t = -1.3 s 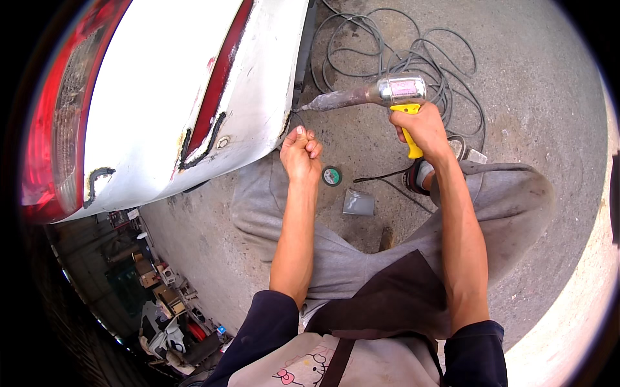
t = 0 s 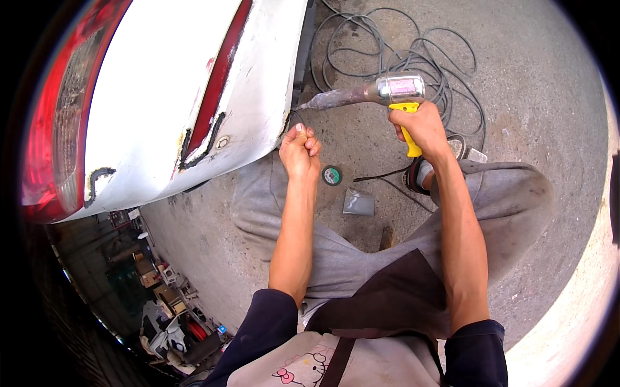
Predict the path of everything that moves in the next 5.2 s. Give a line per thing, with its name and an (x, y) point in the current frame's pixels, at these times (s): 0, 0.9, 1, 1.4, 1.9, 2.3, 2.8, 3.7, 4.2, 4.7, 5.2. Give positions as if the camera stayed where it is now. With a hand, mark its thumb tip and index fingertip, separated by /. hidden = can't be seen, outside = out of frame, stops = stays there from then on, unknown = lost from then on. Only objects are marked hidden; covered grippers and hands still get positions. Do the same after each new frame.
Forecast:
hot air welding gun with yellow handle: (385, 91) (397, 81) (412, 76) (426, 93) (408, 70) (409, 90) hidden hidden outside (386, 25) (357, 68)
left hand: (300, 125)/(301, 126) (295, 119)/(301, 122) (291, 108)/(305, 112) (259, 46)/(263, 59) (186, 246)/(195, 265) (183, 269)/(193, 280) (292, 283)/(287, 280) (361, 264)/(362, 258) (384, 182)/(381, 172) (302, 120)/(316, 134) (307, 115)/(324, 141)
right hand: (392, 116)/(394, 116) (400, 107)/(403, 111) (409, 101)/(411, 104) (411, 105)/(412, 107) (388, 80)/(389, 84) (391, 106)/(386, 110) (604, 153)/(596, 159) unknown

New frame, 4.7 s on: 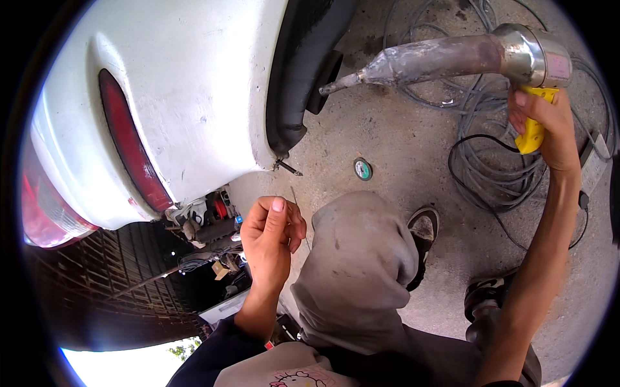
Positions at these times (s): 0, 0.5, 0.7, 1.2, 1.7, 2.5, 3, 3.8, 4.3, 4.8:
hot air welding gun with yellow handle: (504, 56) (425, 89) (421, 87) (414, 89) (411, 98) (392, 97) (392, 95) (392, 92) stops
black plastic welding rod: (290, 168) (290, 168) (279, 170) (278, 179) (282, 174) (284, 169) (284, 167) (284, 163) stops
left hand: (270, 199)/(287, 213) (279, 193)/(304, 210) (280, 178)/(301, 193) (282, 196)/(292, 182) (297, 189)/(305, 189) (301, 183)/(308, 181) (300, 181)/(307, 180) (299, 176)/(306, 176) (300, 174)/(305, 174) (299, 172)/(305, 171)
right hand: (518, 97)/(517, 103) (445, 111)/(446, 113) (438, 110)/(438, 112) (434, 117)/(433, 113) (430, 127)/(429, 123) (412, 126)/(417, 129) (413, 125)/(417, 126) (414, 123)/(417, 125) (414, 122)/(415, 121) (415, 123)/(412, 117)

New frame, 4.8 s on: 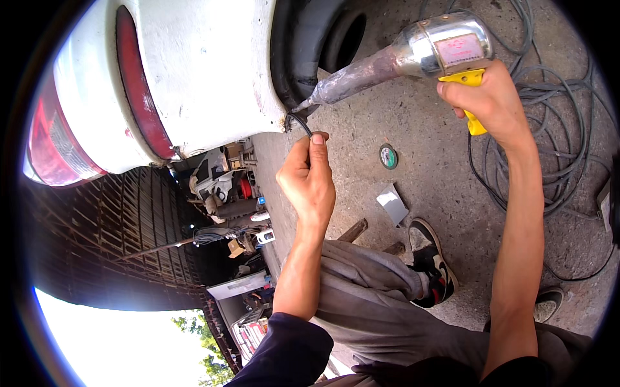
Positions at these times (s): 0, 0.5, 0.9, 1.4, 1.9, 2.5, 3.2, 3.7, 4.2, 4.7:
black plastic welding rod: (303, 124) (303, 123) (303, 121) (304, 120) (303, 119) (303, 117) (303, 116) (303, 116) (303, 114) (302, 110)
left hand: (317, 137)/(324, 139) (316, 134)/(324, 137) (318, 133)/(324, 135) (319, 130)/(324, 133) (320, 128)/(323, 132) (318, 125)/(323, 133) (318, 122)/(323, 131) (317, 123)/(323, 127) (320, 120)/(327, 128) (320, 115)/(324, 123)
right hand: (444, 90)/(442, 88) (444, 87)/(449, 91) (445, 84)/(450, 89) (445, 85)/(447, 84) (444, 83)/(447, 83) (446, 81)/(448, 83) (446, 81)/(447, 82) (446, 81)/(449, 82) (446, 81)/(449, 83) (450, 77)/(453, 81)

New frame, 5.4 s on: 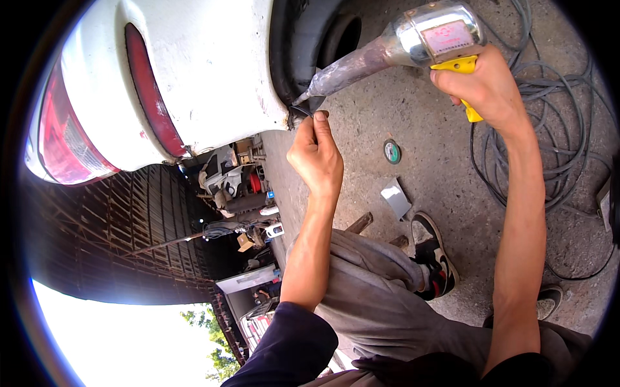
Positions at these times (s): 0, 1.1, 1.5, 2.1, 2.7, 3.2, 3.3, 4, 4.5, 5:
hot air welding gun with yellow handle: (410, 44) (404, 44) (403, 43) (390, 31) (382, 27) stops
left hand: (320, 113)/(325, 125) (305, 133)/(322, 129) (308, 130)/(325, 125) (309, 132)/(325, 128) (308, 133)/(325, 129) (318, 119)/(334, 116) (318, 119)/(333, 116) (316, 115)/(329, 108) stops
right hand: (436, 75)/(439, 76) (432, 75)/(435, 75) (431, 74)/(433, 70) (424, 63)/(426, 58) (424, 55)/(428, 54) (426, 54)/(430, 54) (425, 54)/(428, 52) (427, 50)/(432, 48) stops

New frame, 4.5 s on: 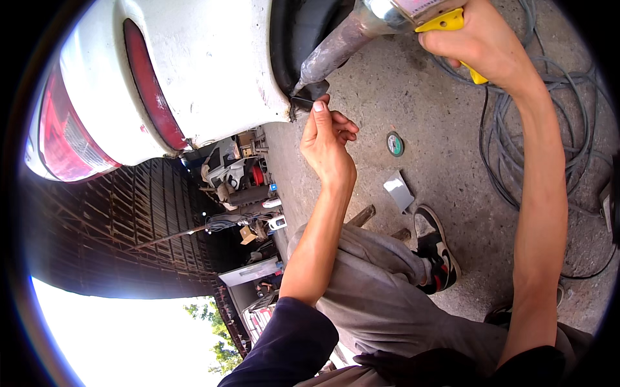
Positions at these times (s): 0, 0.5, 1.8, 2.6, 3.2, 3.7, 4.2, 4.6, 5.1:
hot air welding gun with yellow handle: (385, 15) (386, 15) (393, 18) (400, 19) (396, 16) (404, 18) (398, 23) stops
right hand: (428, 41)/(432, 37) (430, 43)/(435, 39) (432, 48)/(435, 46) (435, 50)/(441, 52) (433, 51)/(444, 54) (442, 51)/(452, 57) (435, 50)/(447, 57) (434, 52)/(447, 56) (436, 52)/(444, 49)

